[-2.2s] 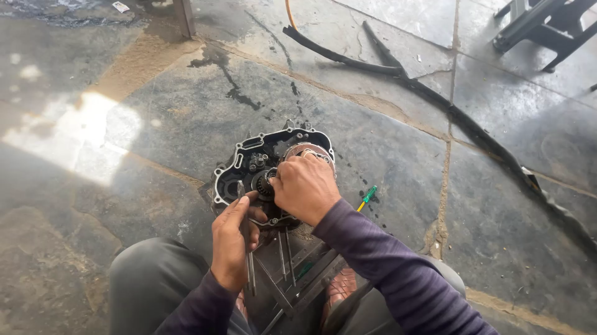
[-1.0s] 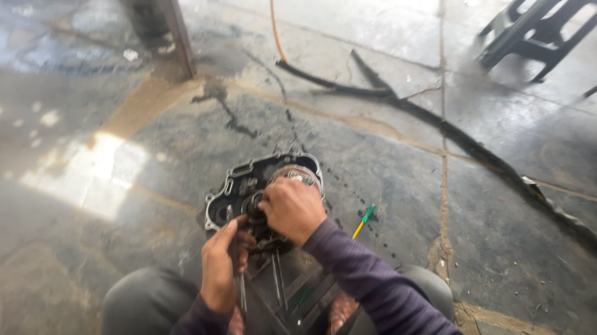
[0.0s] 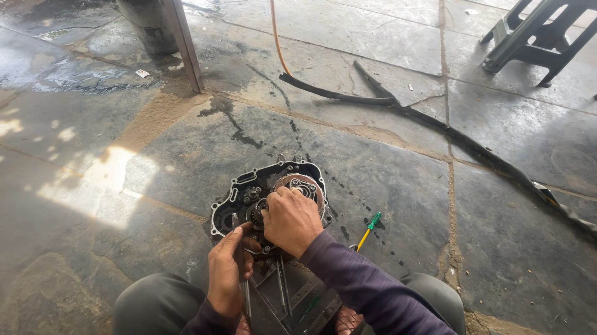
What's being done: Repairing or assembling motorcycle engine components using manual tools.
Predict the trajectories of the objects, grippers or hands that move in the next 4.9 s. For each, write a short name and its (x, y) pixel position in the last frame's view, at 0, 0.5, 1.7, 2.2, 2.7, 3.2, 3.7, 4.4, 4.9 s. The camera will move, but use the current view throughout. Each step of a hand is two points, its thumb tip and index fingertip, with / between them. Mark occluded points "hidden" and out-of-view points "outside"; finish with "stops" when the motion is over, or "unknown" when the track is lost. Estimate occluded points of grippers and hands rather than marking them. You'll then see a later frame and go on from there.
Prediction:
right hand: (264, 212)/(274, 210) (267, 211)/(273, 209) (266, 213)/(267, 208) (269, 211)/(268, 206) (267, 214)/(269, 206) (268, 213)/(269, 203) (266, 213)/(267, 203) (266, 211)/(266, 201) (266, 211)/(272, 202)

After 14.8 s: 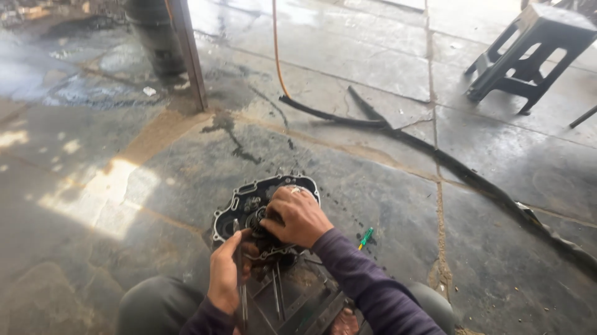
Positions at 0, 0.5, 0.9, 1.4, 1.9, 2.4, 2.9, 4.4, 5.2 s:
steel punch rod: (238, 253) (229, 251) (219, 243) (237, 214) (248, 199) (255, 217) (251, 215) (261, 211) (260, 220)
left hand: (235, 235)/(251, 232) (229, 228)/(240, 226) (220, 222)/(237, 221) (243, 196)/(255, 200) (268, 204)/(263, 199) (275, 224)/(270, 212) (266, 221)/(265, 212) (267, 214)/(258, 208) (260, 224)/(261, 214)
right hand: (264, 222)/(269, 213) (263, 224)/(271, 212) (261, 225)/(265, 211) (272, 222)/(270, 216) (275, 227)/(275, 214) (320, 234)/(320, 224) (326, 252)/(327, 246) (320, 276)/(317, 258) (321, 276)/(317, 260)

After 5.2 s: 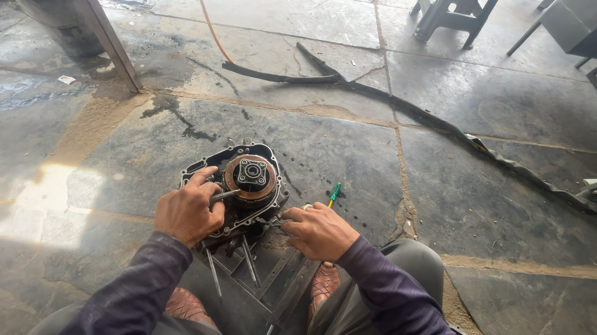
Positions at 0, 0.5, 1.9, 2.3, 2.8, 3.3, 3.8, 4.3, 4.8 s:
left hand: (216, 202)/(215, 192) (214, 198)/(213, 194) (217, 201)/(206, 202) (212, 198)/(211, 196) (213, 198)/(208, 195) (214, 204)/(209, 194) (213, 200)/(207, 196) (208, 201)/(211, 198) (213, 195)/(218, 189)

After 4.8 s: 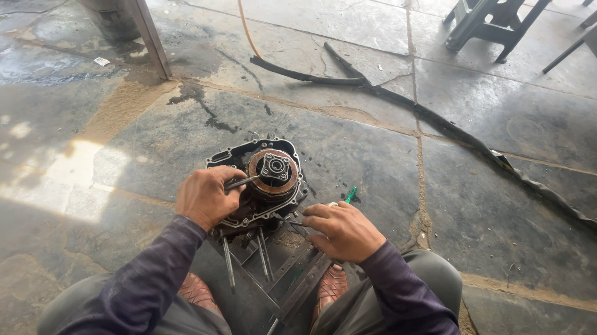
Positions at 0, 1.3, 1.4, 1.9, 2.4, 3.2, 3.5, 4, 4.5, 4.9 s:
left hand: (239, 185)/(244, 180) (239, 190)/(247, 170) (236, 194)/(248, 170) (235, 196)/(247, 170) (235, 198)/(249, 175) (237, 195)/(250, 177) (243, 187)/(248, 171) (244, 190)/(246, 175) (246, 191)/(245, 174) (239, 194)/(247, 176)
right hand: (309, 239)/(304, 224) (278, 245)/(276, 230) (276, 251)/(274, 235) (276, 250)/(273, 235) (278, 252)/(278, 237) (280, 253)/(279, 240) stops

